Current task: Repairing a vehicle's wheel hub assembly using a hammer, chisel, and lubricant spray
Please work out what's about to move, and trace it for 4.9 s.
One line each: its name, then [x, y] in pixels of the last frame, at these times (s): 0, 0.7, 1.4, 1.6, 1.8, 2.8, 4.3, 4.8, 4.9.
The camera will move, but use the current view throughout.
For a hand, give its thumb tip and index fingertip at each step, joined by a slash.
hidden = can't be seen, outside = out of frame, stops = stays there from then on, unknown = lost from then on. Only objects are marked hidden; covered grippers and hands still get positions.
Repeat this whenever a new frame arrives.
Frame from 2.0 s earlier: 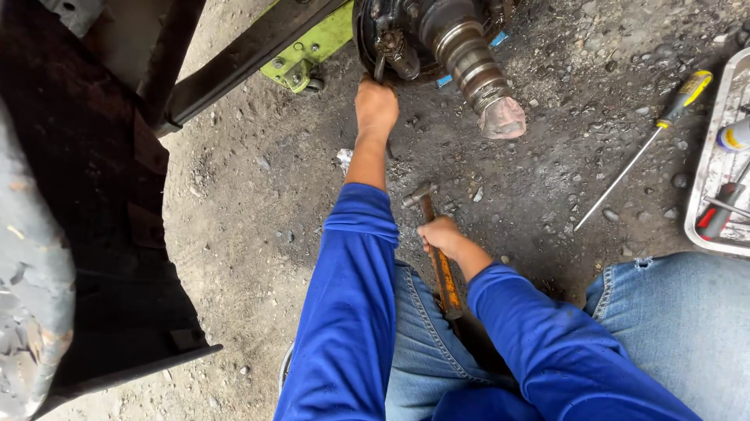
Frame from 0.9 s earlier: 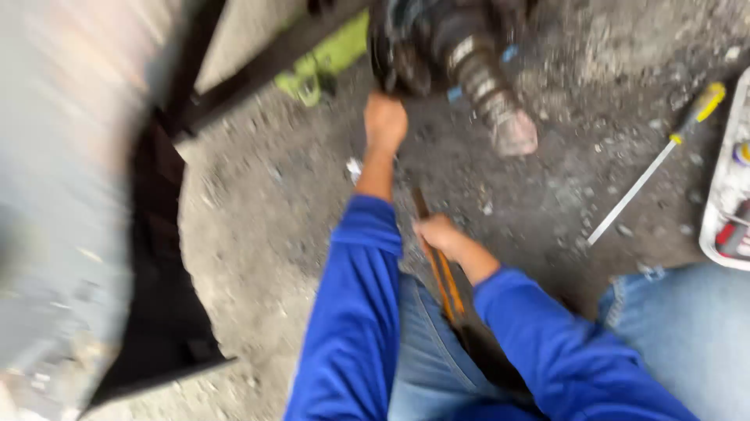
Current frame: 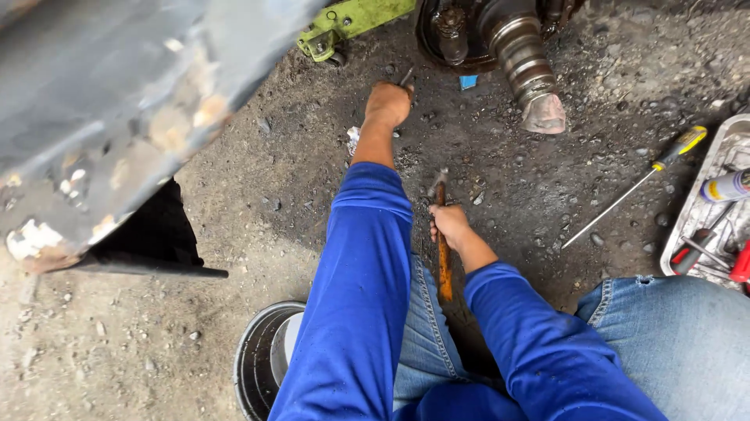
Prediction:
hammer with orange wooden handle: [442, 237] [518, 212] [593, 190] [544, 194] [495, 192] [493, 165] [495, 220] [490, 215] [488, 214]
long steel chisel: [391, 101] [446, 124] [470, 110] [469, 105] [477, 106] [465, 77] [474, 86] stops
left hand: [409, 89]/[400, 100] [460, 132]/[452, 146] [487, 109]/[478, 116] [491, 96]/[479, 106] [494, 98]/[486, 108] [482, 81]/[479, 75] [492, 80]/[498, 92] stops
right hand: [431, 207]/[429, 216] [527, 179]/[523, 180] [592, 154]/[595, 155] [548, 151]/[545, 156] [502, 152]/[497, 154] [505, 123]/[511, 126] [503, 179]/[502, 181] [489, 169]/[495, 171] [486, 169]/[493, 171]

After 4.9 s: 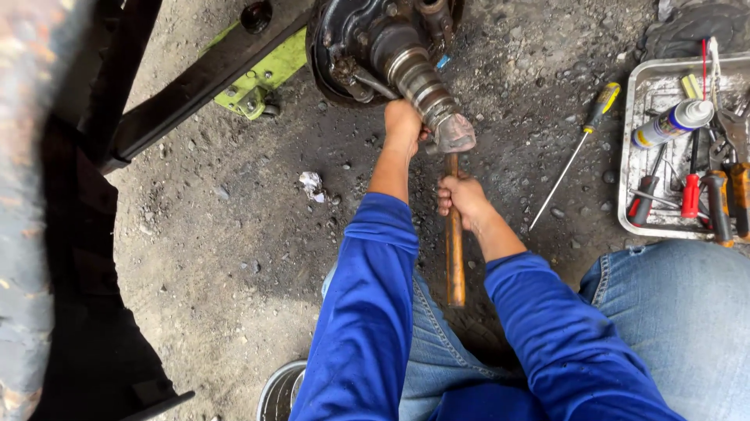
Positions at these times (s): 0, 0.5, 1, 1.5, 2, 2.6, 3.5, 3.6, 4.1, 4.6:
hammer with orange wooden handle: [454, 225] [464, 244] [452, 239] [453, 221] [455, 235] [452, 230] [464, 218] [465, 242] [453, 241] [433, 240]
long steel chisel: [402, 108] [406, 123] [403, 106] [402, 106] [404, 110] [400, 105] [399, 100] [405, 122] [403, 125] [365, 135]
left hand: [415, 101]/[426, 111] [415, 109]/[427, 119] [416, 100]/[428, 111] [413, 101]/[426, 111] [415, 102]/[426, 110] [414, 100]/[426, 108] [414, 102]/[425, 110] [414, 103]/[425, 109] [421, 119]/[424, 137] [377, 124]/[381, 140]
right hand: [439, 183]/[445, 183] [447, 198]/[450, 207] [444, 201]/[447, 202] [439, 183]/[445, 181] [442, 193]/[446, 203] [444, 194]/[449, 194] [440, 181]/[449, 186] [444, 192]/[451, 198] [439, 206]/[442, 205] [415, 206]/[420, 205]

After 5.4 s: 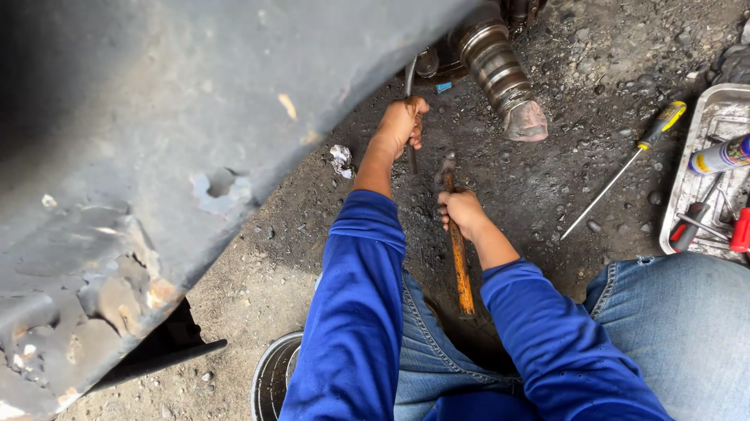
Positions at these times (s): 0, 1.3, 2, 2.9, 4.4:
hammer with orange wooden handle: [457, 240] [513, 234] [470, 202] [501, 220] [493, 231]
long steel chisel: [410, 113] [422, 126] [406, 106] stops
left hand: [429, 103]/[420, 120] [427, 90]/[425, 101] [422, 91]/[417, 102] [415, 97]/[419, 112] [416, 93]/[408, 96]
right hand: [438, 200]/[440, 202] [464, 228]/[465, 228] [456, 207]/[451, 202] [459, 213]/[461, 219] [452, 242]/[449, 241]

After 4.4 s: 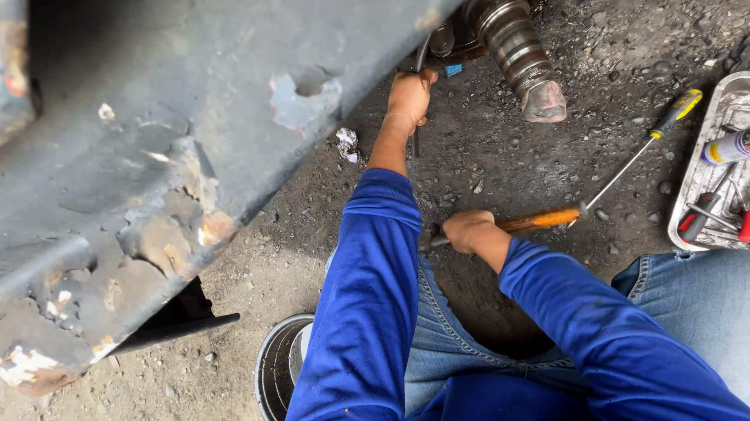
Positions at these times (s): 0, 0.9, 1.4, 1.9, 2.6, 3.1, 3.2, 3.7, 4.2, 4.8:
hammer with orange wooden handle: [504, 227] [514, 222] [520, 211] [519, 212] [486, 195] [508, 222] [479, 190] [488, 174] [517, 225] [526, 229]
left hand: [431, 83]/[422, 86] [430, 89]/[434, 98] [433, 79]/[432, 91] [430, 79]/[430, 86] [429, 75]/[428, 88] [428, 89]/[434, 88] [426, 102]/[435, 80] [436, 70]/[433, 68] [431, 87]/[433, 99] [429, 76]/[427, 89]
right hand: [462, 238]/[458, 237] [470, 217]/[471, 218] [474, 209]/[469, 207] [471, 206]/[461, 203] [465, 206]/[457, 203] [460, 213]/[458, 207] [452, 196]/[448, 189] [465, 180]/[461, 171] [473, 230]/[472, 224] [484, 222]/[491, 224]

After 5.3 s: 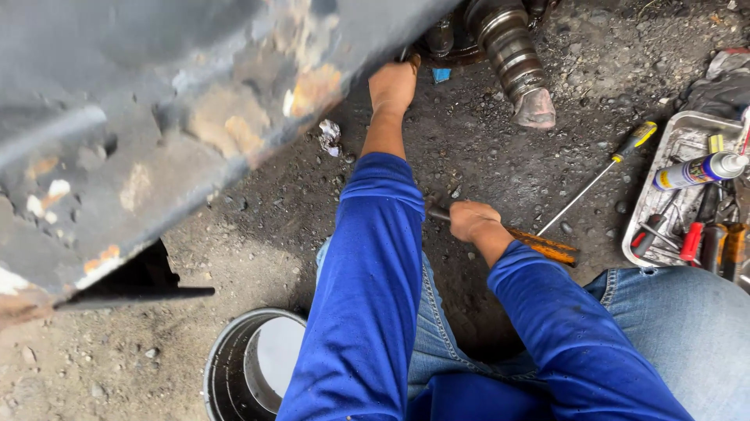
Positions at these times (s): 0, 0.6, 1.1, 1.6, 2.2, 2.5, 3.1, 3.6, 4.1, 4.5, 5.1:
hammer with orange wooden handle: [499, 232] [616, 162] [688, 184] [645, 188] [667, 190] [661, 189] [663, 190] [653, 192] [640, 188] [653, 189] [625, 174]
long steel chisel: [397, 77] [404, 75] [410, 73] [418, 76] [413, 73] [413, 68] [412, 63] [412, 63] [404, 66] [392, 64] [387, 88]
left hand: [416, 56]/[409, 67] [411, 54]/[412, 80] [411, 75]/[413, 72] [413, 86]/[419, 72] [410, 75]/[408, 68] [407, 73]/[413, 66] [407, 68]/[414, 58] [417, 53]/[418, 55] [419, 46]/[407, 51] [413, 55]/[403, 54] [408, 69]/[404, 70]
right hand: [459, 222]/[459, 217] [548, 186]/[527, 180] [649, 196]/[666, 194] [609, 204]/[632, 201] [618, 205]/[629, 200] [617, 206]/[630, 201] [617, 205]/[632, 200] [611, 205]/[627, 203] [595, 197]/[606, 204] [582, 203]/[587, 204] [561, 198]/[553, 192]

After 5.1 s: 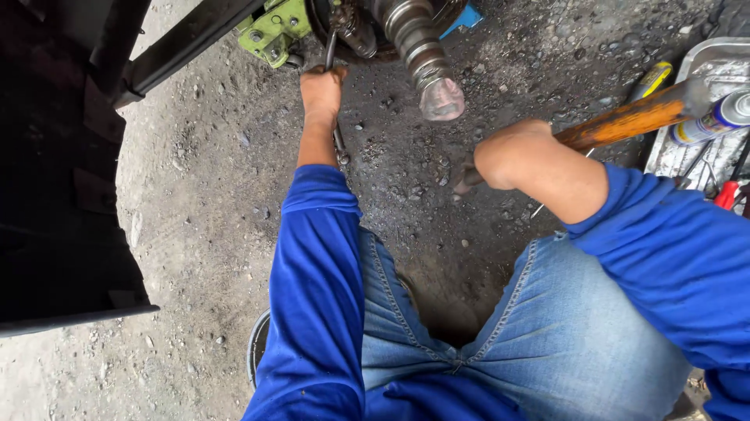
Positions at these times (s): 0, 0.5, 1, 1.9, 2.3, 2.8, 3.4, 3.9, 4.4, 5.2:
hammer with orange wooden handle: [568, 140] [560, 137] [552, 134] [446, 170] [402, 223] [391, 201] [409, 216] [400, 209] [402, 213] [404, 220]
long steel chisel: [330, 94] [330, 88] [323, 91] [342, 71] [340, 76] [354, 80] [354, 83] [357, 93] [357, 82] [360, 88]
left hand: [345, 71]/[343, 72] [341, 74]/[344, 77] [343, 71]/[340, 80] [356, 65]/[357, 74] [353, 64]/[357, 71] [353, 74]/[362, 73] [365, 68]/[365, 74] [361, 71]/[364, 75] [364, 77]/[367, 78] [360, 69]/[361, 79]
right hand: [497, 177]/[498, 171] [493, 183]/[493, 170] [483, 176]/[484, 168] [412, 171]/[422, 178] [386, 220]/[390, 219] [377, 199]/[376, 195] [392, 205]/[397, 201] [384, 183]/[387, 184] [382, 198]/[388, 198] [385, 204]/[389, 207]

